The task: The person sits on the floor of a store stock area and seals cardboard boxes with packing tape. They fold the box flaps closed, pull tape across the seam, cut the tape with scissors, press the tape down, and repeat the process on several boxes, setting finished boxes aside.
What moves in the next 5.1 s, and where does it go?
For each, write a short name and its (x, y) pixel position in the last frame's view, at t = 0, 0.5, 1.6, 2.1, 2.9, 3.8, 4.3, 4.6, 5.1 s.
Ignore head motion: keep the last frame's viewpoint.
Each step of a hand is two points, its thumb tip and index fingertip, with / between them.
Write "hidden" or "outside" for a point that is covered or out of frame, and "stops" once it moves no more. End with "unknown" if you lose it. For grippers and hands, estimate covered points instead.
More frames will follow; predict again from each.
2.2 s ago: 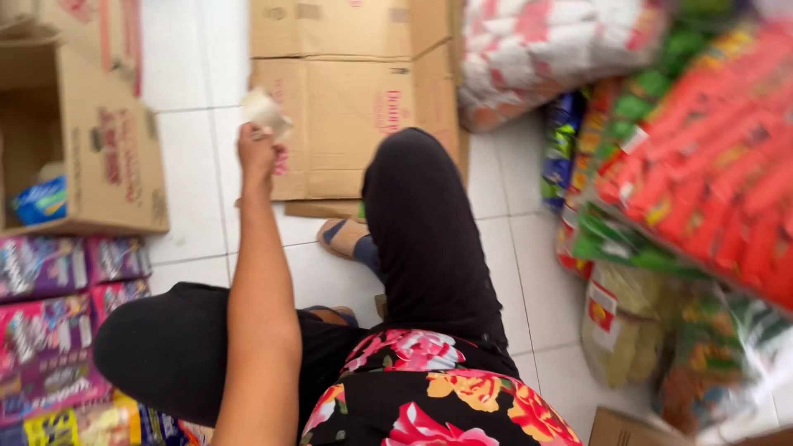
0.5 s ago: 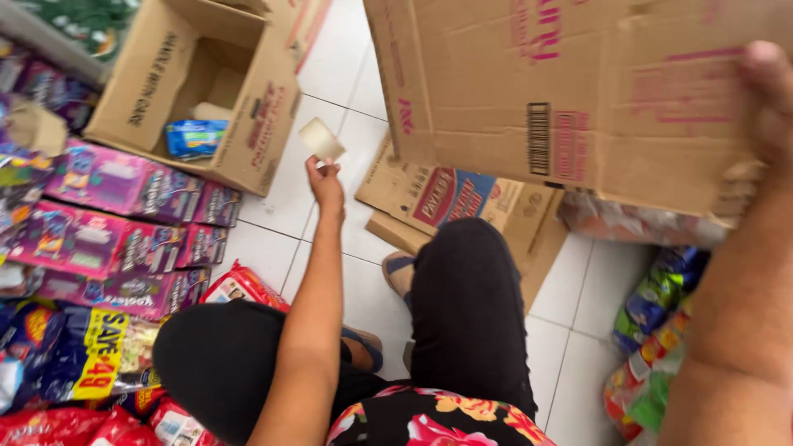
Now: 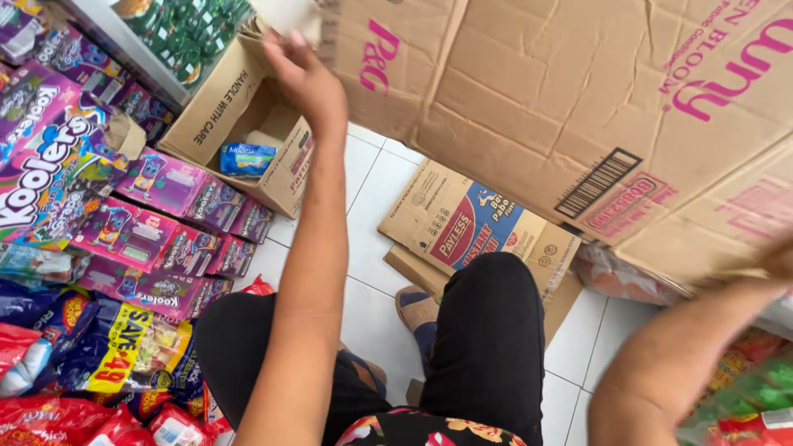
roll of clear packing tape: (287, 15) hidden (175, 102) (360, 70) (338, 66) (348, 80) (404, 52) (419, 66) (421, 72)
P&G Downy cardboard box: (558, 124) (587, 88) (484, 144) (499, 152) (521, 142) (489, 146) (488, 159) (501, 158) (496, 161)
left hand: (296, 34)/(279, 23) (527, 6)/outside (241, 160)/(177, 144) (361, 116)/(357, 97) (342, 109)/(341, 103) (370, 121)/(364, 107) (385, 81)/(389, 69) (401, 92)/(404, 85) (395, 98)/(397, 87)

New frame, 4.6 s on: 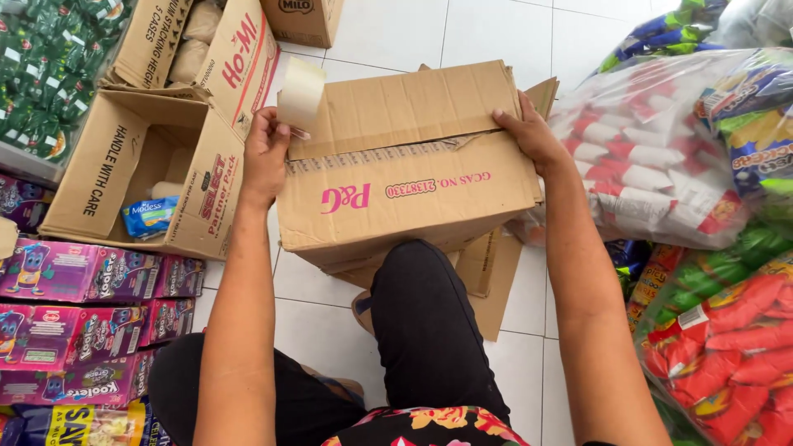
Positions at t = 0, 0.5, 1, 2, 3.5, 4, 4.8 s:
roll of clear packing tape: (300, 93) (302, 98) (304, 104) (290, 145) (315, 149) (322, 146) (416, 126)
left hand: (289, 122)/(292, 115) (287, 129)/(286, 119) (298, 131)/(297, 119) (276, 140)/(250, 120) (301, 159)/(273, 135) (292, 136)/(295, 127) (274, 142)/(294, 159)
right hand: (494, 112)/(511, 90) (476, 131)/(486, 80) (343, 133)/(332, 48) (327, 170)/(306, 110) (346, 167)/(324, 116) (354, 162)/(330, 117) (433, 136)/(411, 92)

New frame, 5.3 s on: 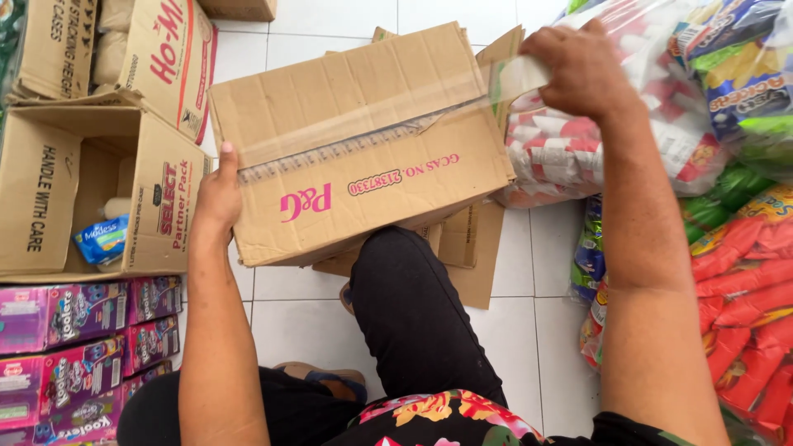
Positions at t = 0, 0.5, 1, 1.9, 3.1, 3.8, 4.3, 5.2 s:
roll of clear packing tape: (520, 81) (508, 102) (494, 105) (494, 105) (494, 105) (494, 105) (482, 112) (489, 113)
P&G Downy cardboard box: (359, 142) (363, 138) (351, 147) (351, 147) (327, 172) (366, 129) stops
orange-handled scissors: hidden hidden hidden hidden (405, 289) (413, 296) (506, 271) (537, 153)
left hand: (227, 145)/(248, 168) (218, 142)/(182, 130) (339, 191)/(323, 144) (271, 163)/(223, 146) (196, 173)/(196, 182) (362, 95)/(345, 58) (481, 116)/(476, 81) (506, 119)/(464, 97)
right hand: (534, 88)/(524, 53) (516, 109)/(503, 79) (312, 200)/(319, 150) (416, 143)/(468, 91) (490, 142)/(514, 122) (415, 319)/(430, 305) (490, 293)/(490, 282) (522, 153)/(492, 175)

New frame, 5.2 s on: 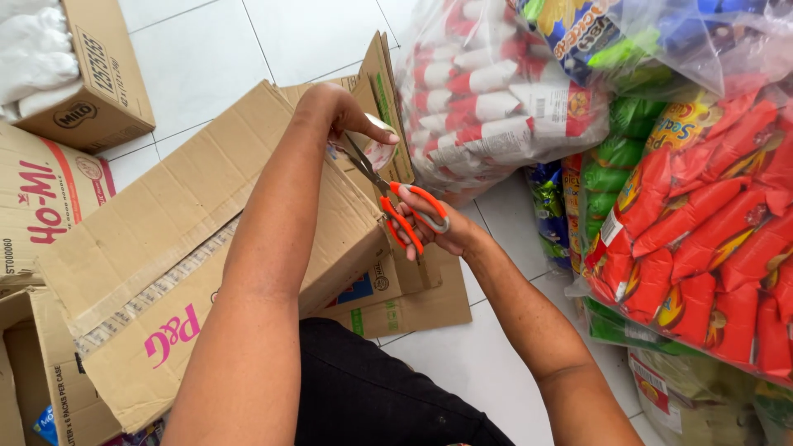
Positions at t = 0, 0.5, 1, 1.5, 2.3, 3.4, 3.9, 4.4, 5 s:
roll of clear packing tape: (375, 144) (377, 137) (376, 141) (342, 41) (3, 318) (128, 298) outside (169, 332) (168, 314)
P&G Downy cardboard box: (204, 254) (204, 254) (204, 254) (204, 254) (208, 232) (227, 215) (183, 194) (260, 226) (216, 212)
orange-handled scissors: (393, 198) (383, 190) (382, 187) (413, 223) (375, 273) (370, 292) stops
left hand: (393, 143)/(348, 136) (369, 139)/(354, 133) (364, 142)/(364, 132) (341, 57)/(332, 42) (32, 338)/(34, 332) (154, 293)/(151, 293) (14, 276)/(19, 261) (181, 330)/(185, 315) (174, 338)/(176, 323)
right hand: (402, 185)/(390, 213) (393, 180)/(392, 211) (391, 176)/(379, 195) (406, 220)/(416, 230) (406, 290)/(391, 268) (305, 119)/(287, 130) (309, 77)/(270, 84) (413, 183)/(385, 180) (324, 211)/(318, 182)

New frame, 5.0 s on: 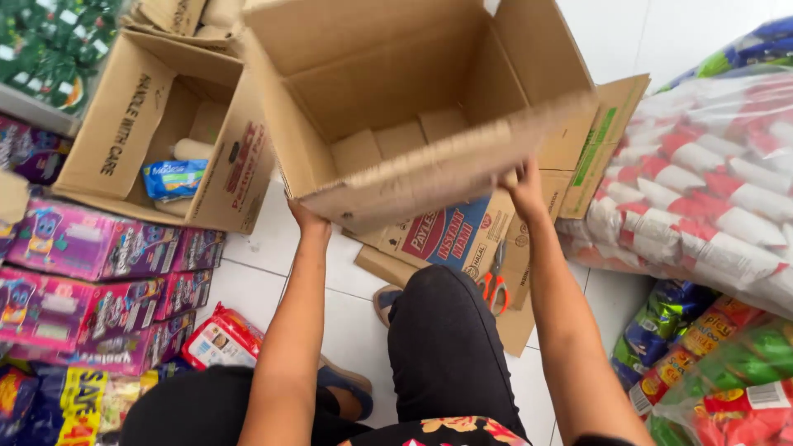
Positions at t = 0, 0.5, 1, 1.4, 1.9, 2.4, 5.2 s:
roll of clear packing tape: (309, 161) (312, 148) (306, 213) (354, 213) (412, 232) (436, 209) hidden
P&G Downy cardboard box: (415, 111) (280, 60) (295, 63) stops
Payless instant noodle cardboard box: (458, 223) (458, 223) (458, 223) (458, 223) (458, 223) (469, 186) (518, 245)
orange-handled scissors: (494, 281) (494, 281) (494, 281) (492, 259) (537, 301) (526, 304) hidden
left hand: (300, 184)/(307, 173) (329, 158)/(319, 155) (314, 224)/(307, 219) (350, 226)/(329, 209) (409, 244)/(411, 239) (455, 228)/(445, 224) (417, 350)/(417, 353)
right hand: (493, 180)/(509, 153) (394, 82)/(407, 56) (543, 233)/(569, 228) (469, 254)/(492, 239) (535, 255)/(539, 257) (503, 272)/(509, 276) unknown

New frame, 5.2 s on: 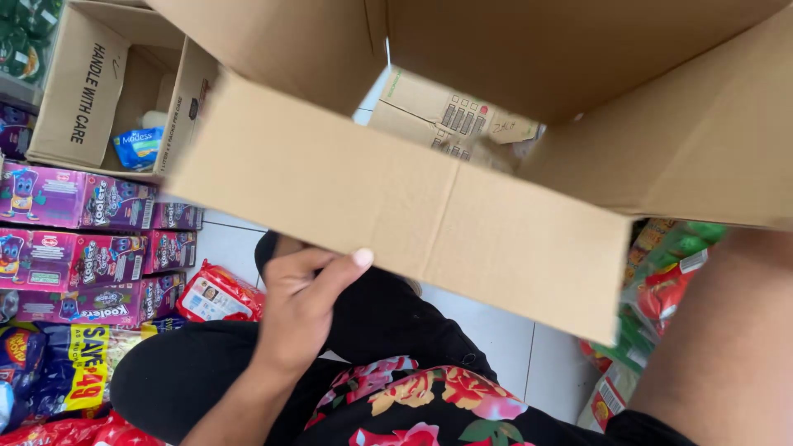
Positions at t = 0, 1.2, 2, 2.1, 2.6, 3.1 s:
roll of clear packing tape: hidden (326, 129) (329, 138) (332, 131) (327, 110) (338, 108)
Payless instant noodle cardboard box: (446, 149) (479, 183) (474, 193) (471, 194) (482, 175) (479, 177)
orange-handled scissors: hidden (591, 223) (604, 199) (608, 211) (616, 215) (623, 219)
left hand: (360, 262)/(363, 268) (379, 184)/(345, 152) (370, 165)/(345, 153) (350, 163)/(340, 148) (370, 175)/(347, 126) (374, 136)/(358, 120)

